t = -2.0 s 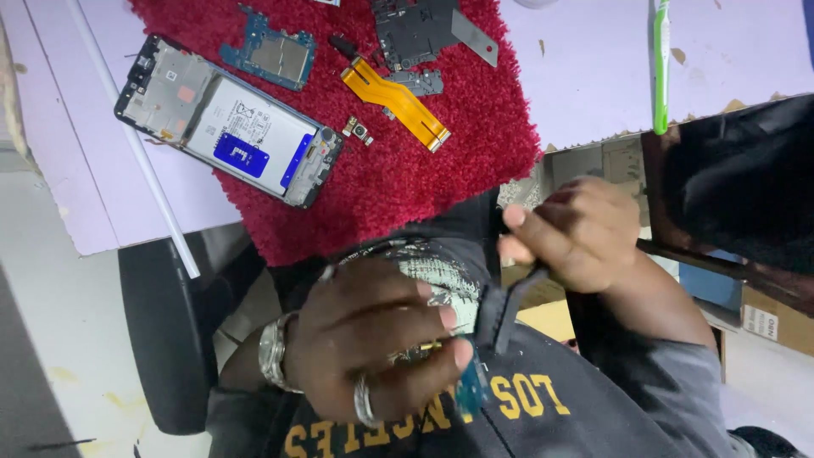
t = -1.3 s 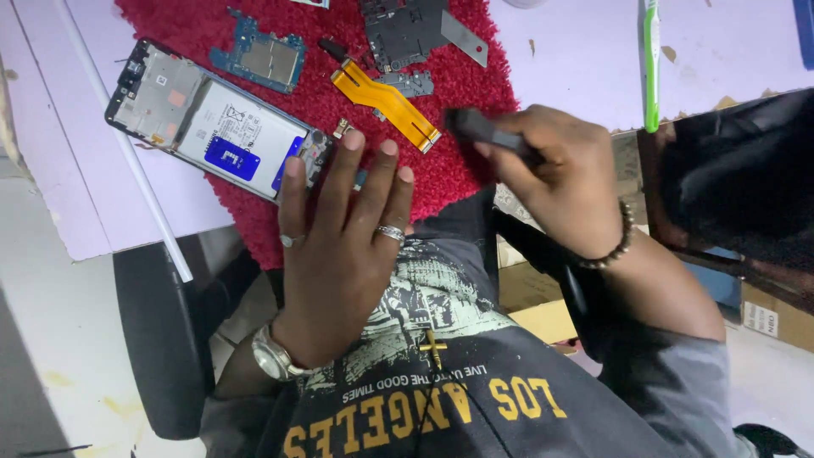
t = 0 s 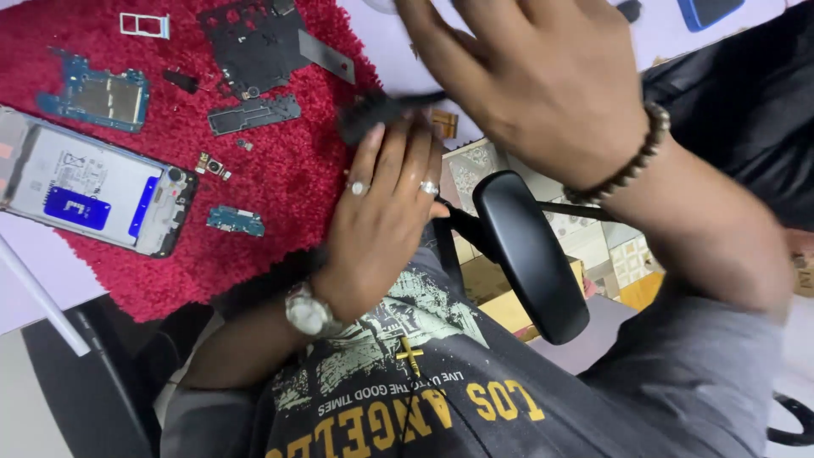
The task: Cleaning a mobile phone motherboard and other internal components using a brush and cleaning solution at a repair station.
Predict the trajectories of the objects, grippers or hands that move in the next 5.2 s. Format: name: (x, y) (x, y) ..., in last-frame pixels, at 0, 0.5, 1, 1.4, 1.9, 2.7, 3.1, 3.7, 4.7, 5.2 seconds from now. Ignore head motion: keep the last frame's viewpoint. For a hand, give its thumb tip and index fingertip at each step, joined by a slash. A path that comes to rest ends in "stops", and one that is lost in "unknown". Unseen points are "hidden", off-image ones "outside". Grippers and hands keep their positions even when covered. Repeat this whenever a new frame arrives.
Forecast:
black cleaning brush: (426, 99) (510, 96) (599, 93) (668, 91) (635, 90) (632, 32) hidden hidden (480, 171) (482, 144)
orange flex cable: (439, 125) (405, 118) (406, 125) (409, 121) (408, 120) (408, 120) (406, 119) (410, 123) stops
clear plastic bottle: hidden hidden hidden (581, 65) (550, 63) (520, 46) hidden hidden hidden hidden
left hand: (443, 218)/(434, 132) (428, 172)/(430, 118) (425, 175)/(429, 129) (426, 172)/(431, 126) (430, 177)/(431, 131) (426, 176)/(430, 126) (423, 170)/(427, 123) (441, 179)/(432, 131) (439, 169)/(440, 117) (440, 172)/(441, 121)

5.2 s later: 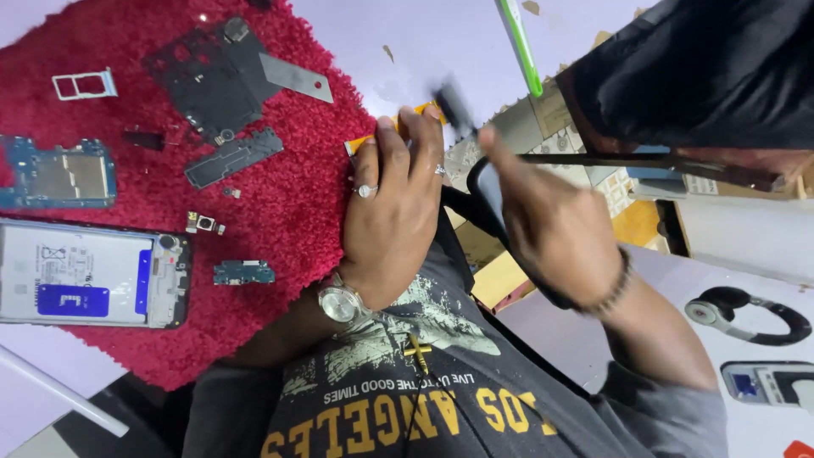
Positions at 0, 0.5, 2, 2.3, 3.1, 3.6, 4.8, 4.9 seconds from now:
black cleaning brush: (473, 132) (479, 153) (470, 135) (516, 188) (538, 198) (522, 190) hidden hidden
orange flex cable: (394, 129) (395, 124) (395, 126) (398, 124) (397, 126) (396, 125) (419, 109) (416, 112)
left hand: (433, 168)/(425, 114) (432, 161)/(422, 112) (430, 164)/(424, 108) (430, 166)/(424, 109) (428, 168)/(427, 110) (427, 168)/(427, 110) (443, 173)/(448, 131) (439, 174)/(443, 131)
right hand: (521, 198)/(492, 141) (537, 224)/(501, 162) (524, 205)/(484, 138) (573, 246)/(528, 180) (604, 251)/(555, 196) (587, 238)/(541, 176) unknown

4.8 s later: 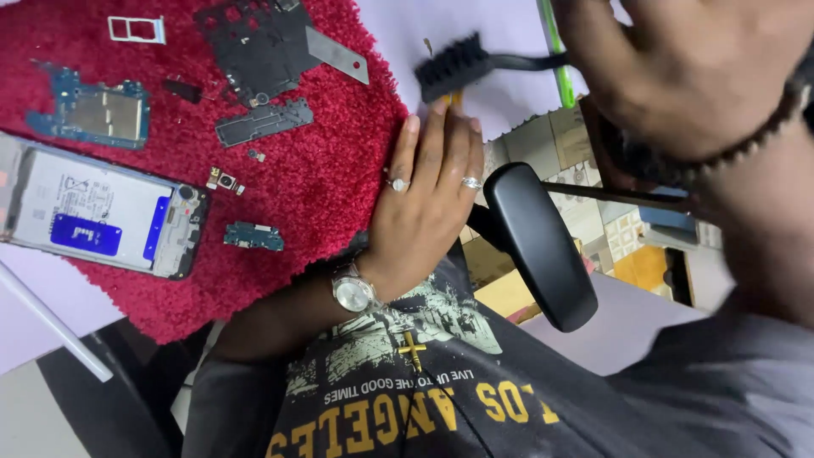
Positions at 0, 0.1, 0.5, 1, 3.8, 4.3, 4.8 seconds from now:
black cleaning brush: hidden hidden hidden hidden (567, 24) (546, 111) (453, 99)
clear plastic bottle: hidden hidden hidden (535, 27) hidden outside outside

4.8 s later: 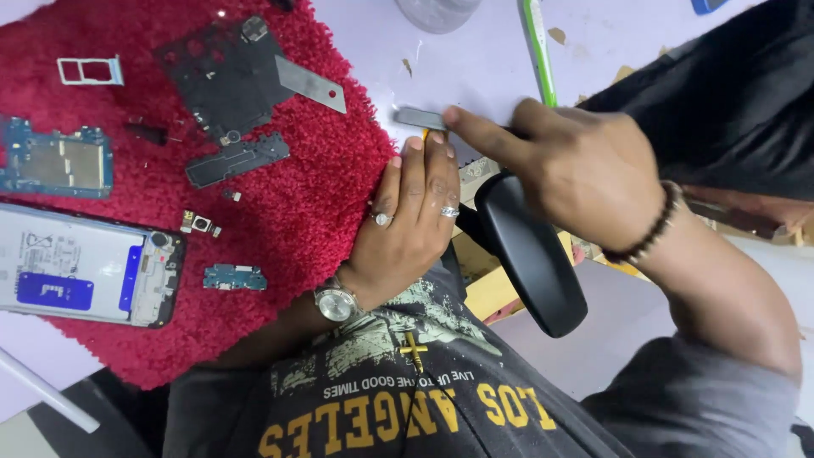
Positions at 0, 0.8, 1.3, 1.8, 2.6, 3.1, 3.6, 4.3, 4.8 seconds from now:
black cleaning brush: (435, 121) (479, 132) (428, 115) (480, 128) (436, 112) (454, 119) (432, 119) (561, 184) (402, 192)
orange flex cable: (434, 134) (435, 130) (427, 130) (434, 130) (430, 130) (431, 132) (428, 130) (461, 188) (353, 280)
left hand: (452, 201)/(450, 147) (447, 199)/(448, 147) (450, 198)/(448, 146) (448, 202)/(450, 148) (445, 199)/(443, 147) (446, 198)/(444, 148) (446, 196)/(448, 149) (456, 231)/(471, 213) (402, 374)/(276, 279)
right hand: (535, 142)/(454, 114) (606, 167)/(506, 131) (535, 145)/(447, 114) (606, 165)/(498, 134) (537, 132)/(456, 108) (565, 140)/(476, 115) (551, 144)/(446, 119) (523, 220)/(558, 106) (367, 238)/(378, 123)

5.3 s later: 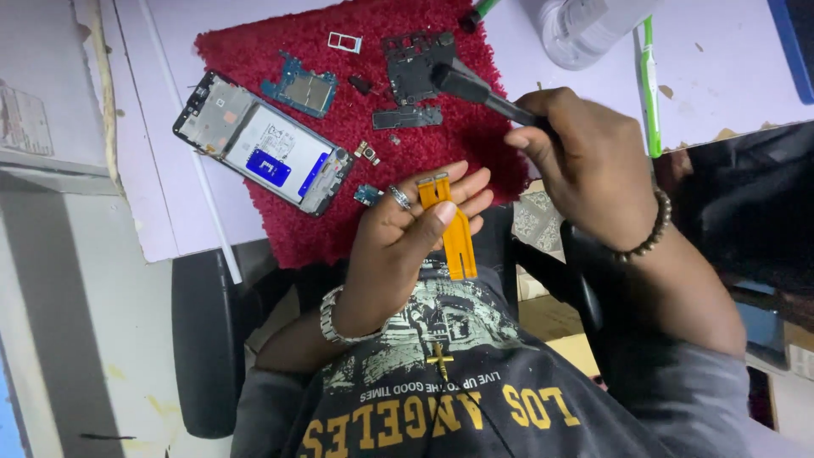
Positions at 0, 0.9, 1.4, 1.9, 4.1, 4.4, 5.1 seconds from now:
black cleaning brush: (509, 109) (486, 134) (486, 134) (486, 134) (486, 134) (486, 134) (539, 118)
orange flex cable: (450, 226) (452, 246) (451, 235) (464, 231) (471, 233) (467, 235) (450, 231)
clear plastic bottle: (595, 23) hidden hidden hidden hidden (559, 47) (559, 47)
left hand: (450, 209)/(466, 166) (447, 228)/(469, 177) (445, 217)/(461, 166) (459, 208)/(466, 166) (466, 214)/(479, 165) (461, 214)/(474, 169) (440, 208)/(456, 164)

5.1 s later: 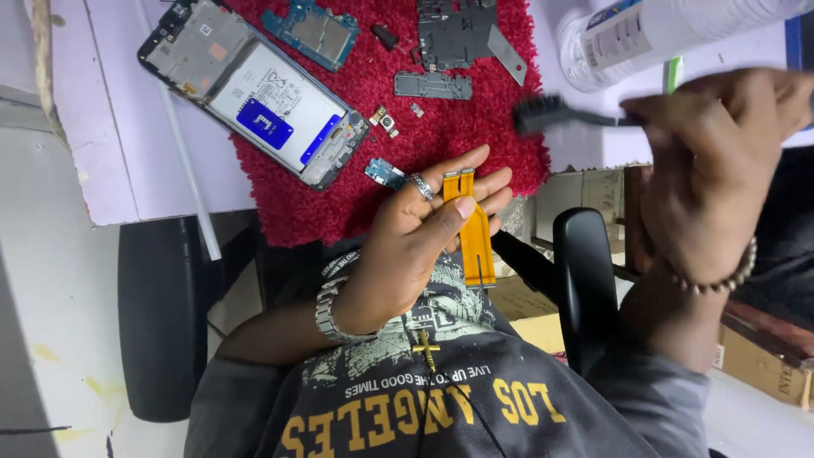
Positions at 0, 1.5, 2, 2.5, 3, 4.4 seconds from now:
black cleaning brush: (604, 120) (543, 166) (529, 179) (621, 139) (530, 184) (554, 187)
orange flex cable: (472, 229) (480, 217) (473, 226) (467, 222) (477, 231) (436, 137)
left hand: (468, 204)/(484, 154) (473, 198)/(477, 134) (467, 201)/(474, 137) (464, 206)/(476, 145) (476, 217)/(482, 148) (475, 178)/(497, 140)
right hand: (642, 119)/(635, 117) (561, 190)/(559, 166) (571, 178)/(580, 165) (646, 153)/(653, 129) (563, 184)/(563, 167) (563, 202)/(582, 168)

